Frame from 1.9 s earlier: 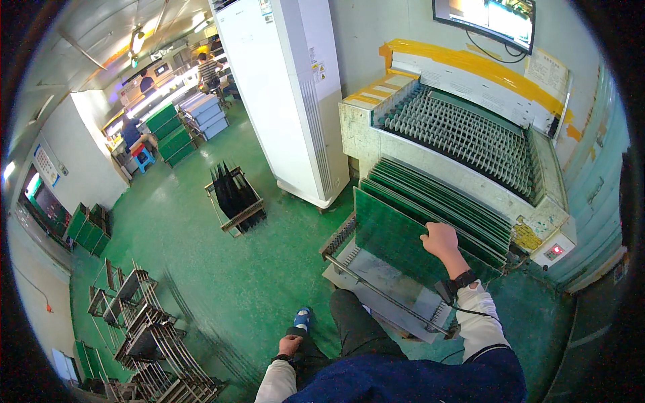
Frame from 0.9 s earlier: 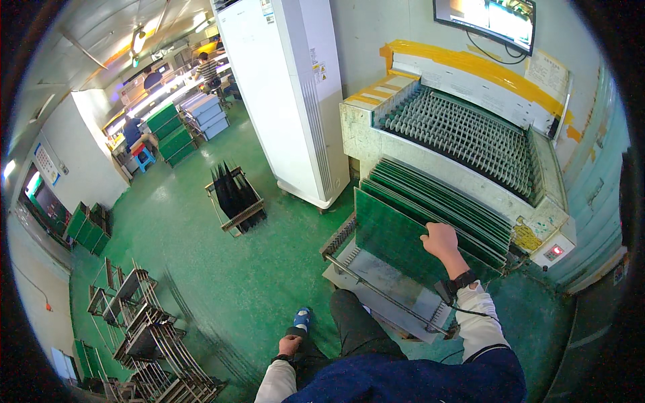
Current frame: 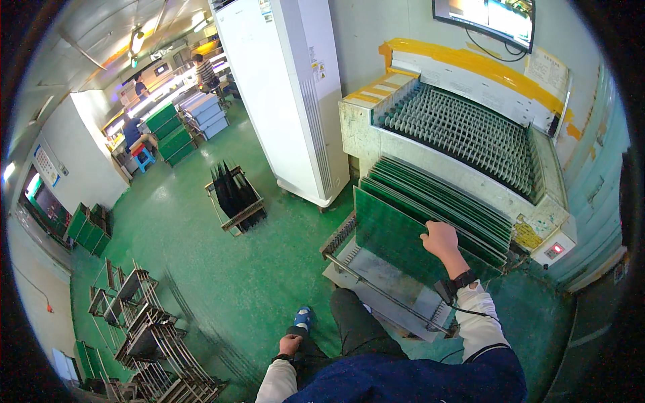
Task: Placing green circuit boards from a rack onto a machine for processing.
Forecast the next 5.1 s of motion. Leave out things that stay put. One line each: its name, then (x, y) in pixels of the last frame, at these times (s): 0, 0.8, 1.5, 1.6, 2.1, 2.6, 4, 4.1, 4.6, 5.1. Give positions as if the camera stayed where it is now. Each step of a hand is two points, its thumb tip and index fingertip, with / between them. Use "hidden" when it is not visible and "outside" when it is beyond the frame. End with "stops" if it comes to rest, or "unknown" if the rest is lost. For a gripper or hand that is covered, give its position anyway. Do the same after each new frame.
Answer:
green circuit board: (413, 242) (410, 242) (411, 242) (411, 241) (431, 216) (460, 132) (471, 123) stops
green circuit board: (415, 213) (415, 213) (415, 213) (415, 213) (415, 213) (415, 213) (415, 213) (415, 213) (410, 239) (413, 236)
left hand: (301, 338)/(299, 338) (300, 338)/(299, 338) (300, 338)/(298, 338) (300, 338)/(298, 338) (300, 337)/(299, 338) (299, 337)/(299, 338) (298, 336)/(298, 339) (296, 339)/(296, 342) (301, 332)/(302, 333) (306, 324)/(307, 329)
right hand: (425, 236)/(432, 233) (423, 236)/(431, 232) (423, 237)/(430, 233) (423, 237)/(429, 232) (470, 196)/(477, 186) (502, 159)/(501, 152) (456, 179)/(459, 172) (436, 208)/(442, 192) (422, 239)/(426, 221) (423, 233)/(431, 230)

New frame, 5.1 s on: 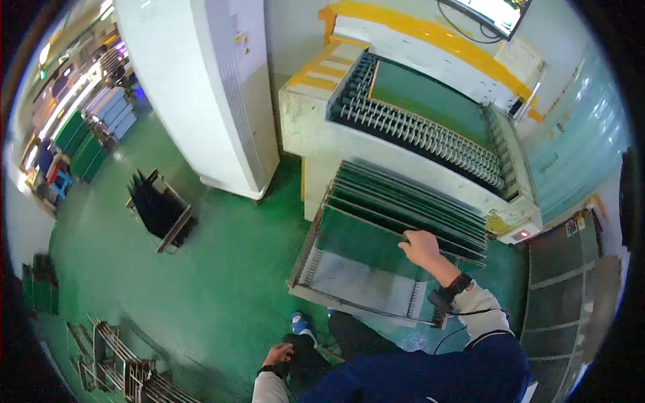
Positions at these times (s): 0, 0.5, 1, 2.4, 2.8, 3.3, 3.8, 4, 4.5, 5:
green circuit board: (389, 247) (397, 239) (419, 218) (456, 157) (454, 147) (456, 143) (457, 142) (457, 141) (460, 138) (459, 137)
left hand: (289, 345)/(291, 348) (275, 338)/(278, 338) (269, 329)/(269, 331) (279, 302)/(279, 306) (282, 305)/(280, 308) (281, 306)/(281, 308) stops
right hand: (402, 246)/(409, 240) (403, 244)/(408, 243) (440, 226)/(448, 224) (454, 213)/(451, 215) (451, 200)/(447, 200) (448, 196)/(444, 197) (445, 195)/(443, 194) stops

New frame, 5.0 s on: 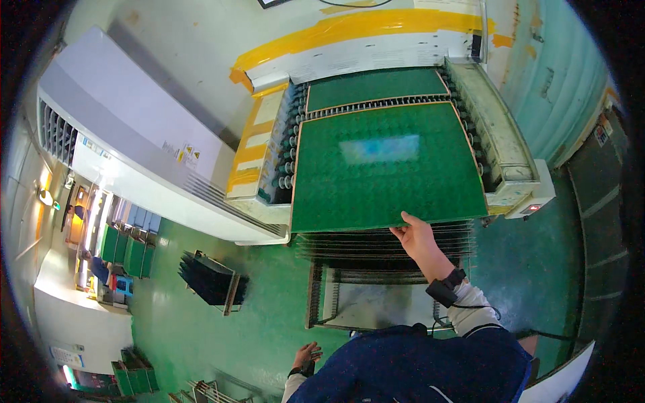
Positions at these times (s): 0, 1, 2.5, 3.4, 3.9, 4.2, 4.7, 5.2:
green circuit board: (385, 164) (235, 245) stops
green circuit board: (383, 273) (383, 273) (374, 281) (369, 279) stops
left hand: (313, 344)/(316, 344) (316, 345)/(319, 346) (315, 322)/(318, 326) (313, 326)/(315, 329) (315, 330)/(317, 333) stops
right hand: (405, 214)/(405, 216) (368, 287)/(368, 278) (388, 275)/(395, 265) stops

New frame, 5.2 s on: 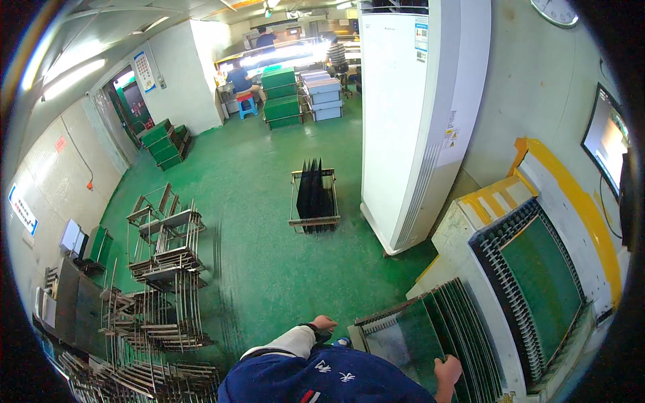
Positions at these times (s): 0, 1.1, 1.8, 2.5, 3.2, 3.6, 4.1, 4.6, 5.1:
green circuit board: (427, 351) (427, 349) (426, 350) (428, 348) (524, 322) (517, 323) (521, 320) (527, 318) (529, 318)
right hand: (437, 363)/(447, 360) (439, 362)/(449, 359) (437, 362)/(449, 360) (445, 367)/(454, 365) (524, 388)/(523, 382) (498, 373)/(501, 369) (487, 357)/(485, 356) (487, 351)/(479, 351) (490, 349)/(484, 348)

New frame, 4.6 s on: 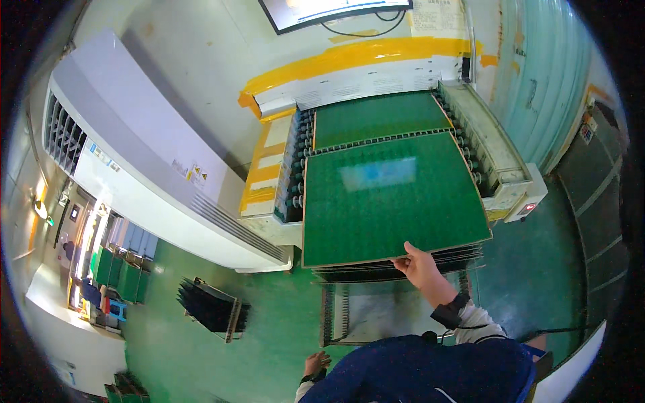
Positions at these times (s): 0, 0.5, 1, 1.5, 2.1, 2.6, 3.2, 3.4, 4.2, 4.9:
green circuit board: (390, 196) (394, 191) (389, 186) (389, 185) (364, 187) stops
right hand: (408, 243)/(404, 250) (409, 237)/(404, 243) (409, 231)/(401, 238) (408, 226)/(402, 233) (392, 271)/(392, 267) (392, 284)/(391, 277) (388, 293)/(387, 287) (387, 298)/(387, 289) (392, 289)/(399, 284) (392, 286)/(398, 280)

